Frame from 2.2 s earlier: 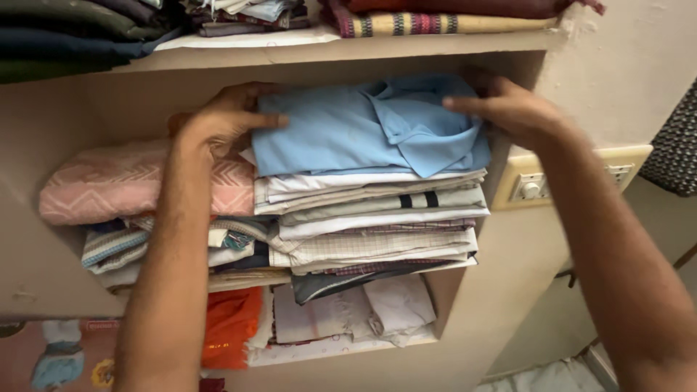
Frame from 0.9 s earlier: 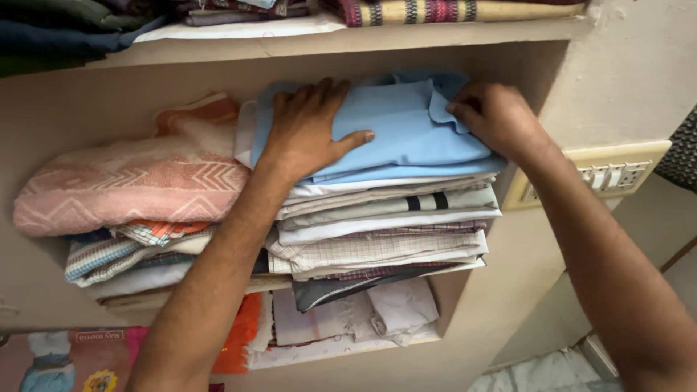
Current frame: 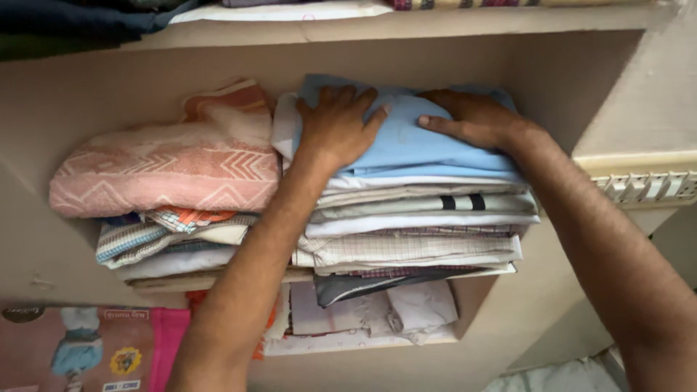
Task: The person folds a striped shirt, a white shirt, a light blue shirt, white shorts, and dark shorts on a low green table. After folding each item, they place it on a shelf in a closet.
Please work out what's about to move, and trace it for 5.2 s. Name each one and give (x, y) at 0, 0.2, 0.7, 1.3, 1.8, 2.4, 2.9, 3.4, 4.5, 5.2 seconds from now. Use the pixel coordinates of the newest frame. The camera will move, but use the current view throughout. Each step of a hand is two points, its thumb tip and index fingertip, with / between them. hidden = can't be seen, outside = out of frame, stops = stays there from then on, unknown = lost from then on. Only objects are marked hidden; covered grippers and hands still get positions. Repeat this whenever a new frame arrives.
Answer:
light blue folded shirt: (405, 133) (406, 137) (390, 131) (390, 131) hidden hidden hidden hidden hidden hidden
left hand: (385, 113)/(371, 93) (384, 116)/(371, 94) (398, 190)/(381, 151) outside outside outside outside unknown
right hand: (420, 121)/(423, 93) (422, 127)/(425, 92) (437, 187)/(448, 126) outside outside outside outside unknown

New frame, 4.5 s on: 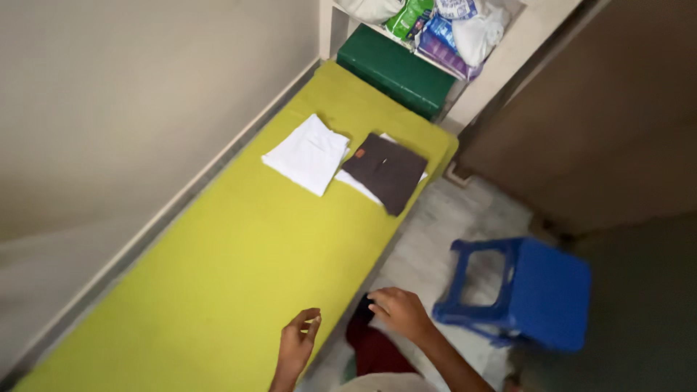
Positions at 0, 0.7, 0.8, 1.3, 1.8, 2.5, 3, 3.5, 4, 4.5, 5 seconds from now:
white folded shorts: (308, 154) (308, 154) (308, 154) (308, 154) (308, 154) (330, 168) (345, 173) (362, 174) stops
dark folded shorts: (386, 171) (386, 171) (386, 171) (386, 171) (386, 171) (386, 171) (386, 171) (386, 171) (386, 171) (332, 177) (338, 180)
white folded garment: (356, 185) (356, 185) (356, 185) (356, 185) (356, 185) (356, 185) (356, 185) (356, 185) (356, 185) (326, 193) (328, 197)
left hand: (320, 323)/(320, 316) (366, 253)/(363, 250) (366, 246)/(363, 244) (347, 228)/(346, 230) (321, 203)/(315, 212) (349, 201)/(345, 206) (351, 231)/(339, 245) (362, 216)/(354, 217) (353, 216)/(348, 223) (354, 205)/(347, 215) (357, 216)/(349, 224)
right hand: (374, 311)/(374, 301) (395, 237)/(395, 231) (399, 234)/(397, 228) (384, 211)/(381, 208) (375, 208)/(371, 206) (360, 167)/(347, 178) (365, 192)/(358, 187) (383, 181)/(379, 175) (374, 180)/(372, 171) (366, 176)/(364, 174) (381, 187)/(376, 182)

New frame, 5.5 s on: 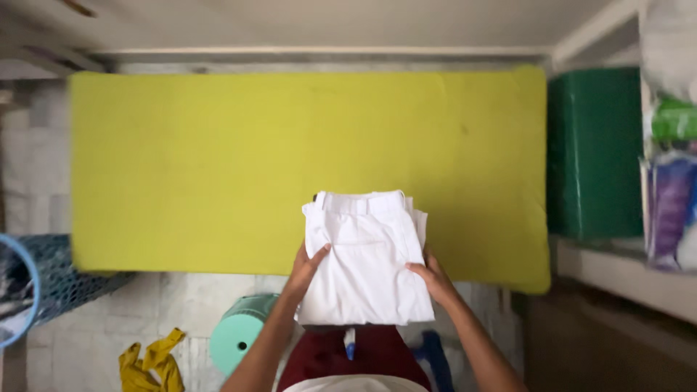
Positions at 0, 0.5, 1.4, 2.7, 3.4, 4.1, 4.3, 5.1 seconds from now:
white folded shorts: (363, 259) (311, 294) (257, 351) outside outside outside outside outside
dark folded shorts: (339, 248) outside outside outside hidden outside outside outside
white folded garment: (419, 223) (282, 326) outside outside outside outside outside outside
left hand: (329, 246)/(317, 231) (259, 331)/(237, 307) outside outside outside outside outside outside
right hand: (410, 265)/(411, 248) (345, 295)/(345, 267) (261, 348)/(258, 320) outside/(226, 380) outside outside (12, 374)/outside outside

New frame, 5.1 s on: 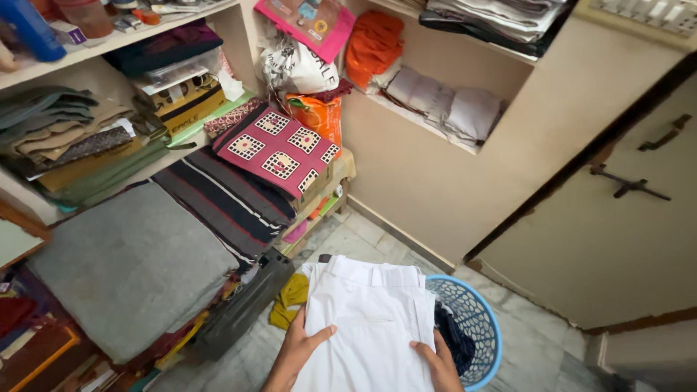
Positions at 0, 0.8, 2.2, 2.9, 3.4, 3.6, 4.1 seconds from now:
white folded shorts: (367, 327) (303, 172) (257, 122) (255, 117) (259, 121) (264, 107) (253, 103)
dark folded shorts: (325, 259) (255, 111) hidden hidden hidden hidden hidden
white folded garment: (309, 270) (250, 130) (211, 119) stops
left hand: (333, 328)/(321, 302) (275, 165)/(264, 159) (255, 134)/(244, 147) (255, 132)/(231, 137) (285, 127)/(266, 113) (282, 127)/(266, 116) (256, 124)/(239, 119)
right hand: (415, 344)/(418, 328) (335, 168)/(344, 166) (285, 109)/(288, 115) (290, 115)/(297, 107) (295, 118)/(307, 119) (291, 109)/(295, 110) (271, 110)/(280, 100)

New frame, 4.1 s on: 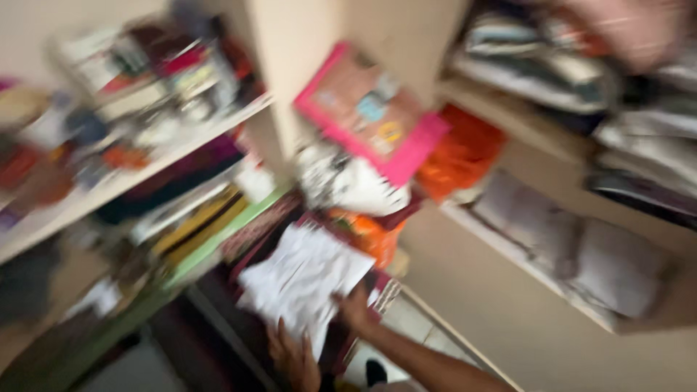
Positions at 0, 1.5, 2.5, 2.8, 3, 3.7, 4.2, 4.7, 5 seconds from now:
white folded shorts: (305, 281) (412, 310) outside outside outside outside outside outside outside
left hand: (309, 331)/(284, 318) (347, 296)/(333, 240) outside outside outside outside outside outside (546, 78)/(540, 31)
right hand: (332, 293)/(346, 266) (487, 300)/(489, 270) outside outside outside outside outside outside (659, 17)/outside

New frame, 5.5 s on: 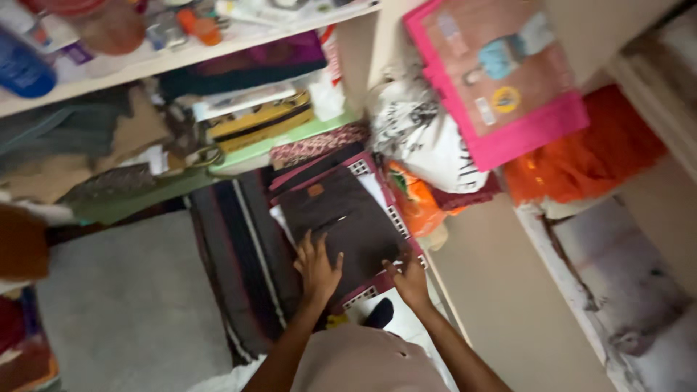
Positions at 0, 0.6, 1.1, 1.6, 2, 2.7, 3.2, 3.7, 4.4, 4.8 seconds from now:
dark folded shorts: (343, 231) (354, 224) (357, 222) (431, 262) (461, 294) (461, 291) (634, 227) outside outside outside
left hand: (342, 254)/(324, 234) (330, 275)/(308, 253) (305, 267)/(314, 261) (287, 241)/(330, 236) (382, 273)/(382, 255) (383, 332)/(398, 274) (624, 310)/outside outside outside outside
right hand: (386, 260)/(403, 245) (358, 265)/(360, 267) (355, 251)/(361, 247) (438, 296)/(442, 277) (520, 347)/(538, 327) (578, 372)/(577, 352) outside unknown

